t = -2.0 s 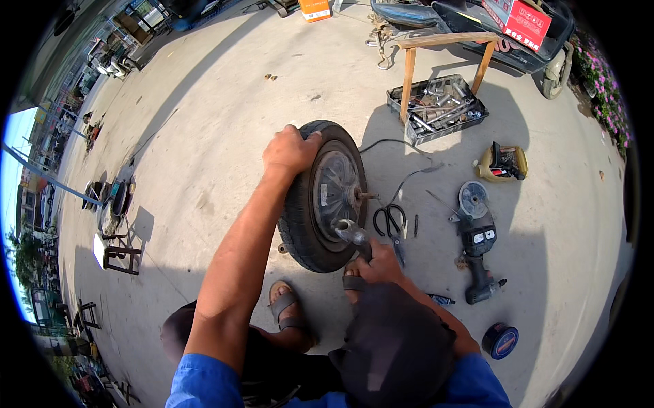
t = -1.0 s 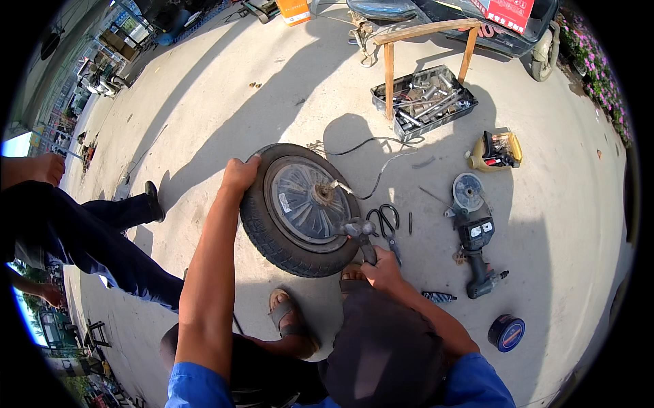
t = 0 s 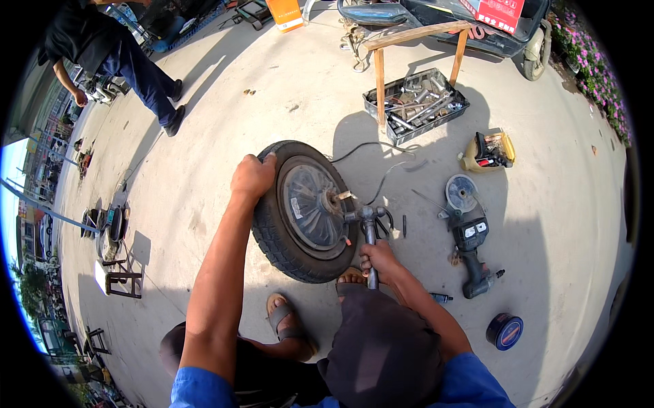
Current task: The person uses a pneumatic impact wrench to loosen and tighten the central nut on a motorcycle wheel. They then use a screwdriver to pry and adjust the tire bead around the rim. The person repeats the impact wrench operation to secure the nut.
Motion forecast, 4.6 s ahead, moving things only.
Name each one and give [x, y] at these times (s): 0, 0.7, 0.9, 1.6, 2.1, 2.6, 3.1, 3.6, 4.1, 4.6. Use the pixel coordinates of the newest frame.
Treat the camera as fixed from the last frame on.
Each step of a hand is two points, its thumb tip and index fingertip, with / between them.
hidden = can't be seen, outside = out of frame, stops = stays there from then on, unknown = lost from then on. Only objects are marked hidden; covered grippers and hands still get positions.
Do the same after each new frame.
ball-peen hammer: [370, 241] [411, 230] [387, 216] [380, 218] [391, 196] [371, 199] [363, 211] [354, 222] [392, 246] [454, 344]
left hand: [272, 154]/[254, 166] [265, 165]/[250, 176] [267, 170]/[251, 178] [278, 169]/[260, 174] [287, 167]/[266, 170] [294, 164]/[273, 168] [298, 160]/[276, 164] [301, 159]/[278, 163] [298, 158]/[275, 162] [296, 156]/[273, 160]
right hand: [359, 251]/[365, 251] [402, 223]/[405, 227] [377, 211]/[381, 214] [370, 219]/[375, 220] [377, 202]/[382, 205] [363, 206]/[370, 209] [358, 229]/[363, 222] [352, 237]/[357, 229] [388, 265]/[391, 264] [443, 348]/[448, 348]

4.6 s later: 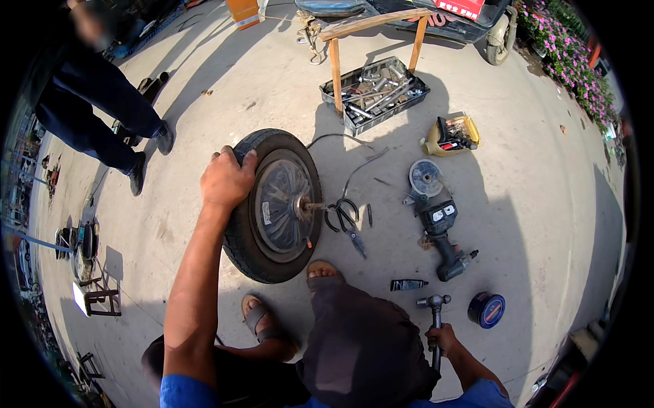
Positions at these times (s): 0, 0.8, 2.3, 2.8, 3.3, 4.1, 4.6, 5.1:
motorcycle wheel with black tire: [274, 206] [277, 209] [275, 210] [276, 209] [276, 209] [285, 204] stops
green-centered Y socket wrench: [418, 199] [420, 200] [307, 234] [304, 234] [309, 233] [332, 222] stops
left hand: [251, 154]/[230, 160] [263, 158]/[236, 162] [270, 154]/[244, 158] unknown
right hand: [426, 333]/[432, 333] [422, 200]/[425, 190] [311, 239]/[313, 236] [309, 238]/[313, 225] [306, 236]/[310, 233] [322, 222]/[313, 223] [319, 223]/[314, 232] [322, 218]/[320, 238]

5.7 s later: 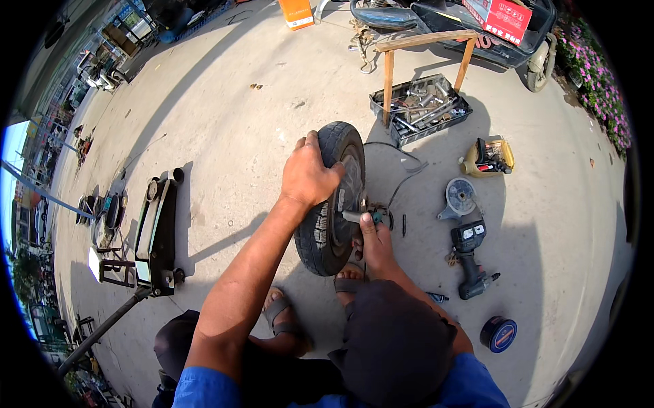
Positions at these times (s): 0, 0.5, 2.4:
green-centered Y socket wrench: [374, 217] [372, 219] [369, 239]
left hand: [337, 167]/[311, 136] [336, 169]/[307, 138] [328, 154]/[305, 132]
right hand: [364, 212]/[355, 230] [363, 212]/[359, 238] [355, 236]/[354, 247]

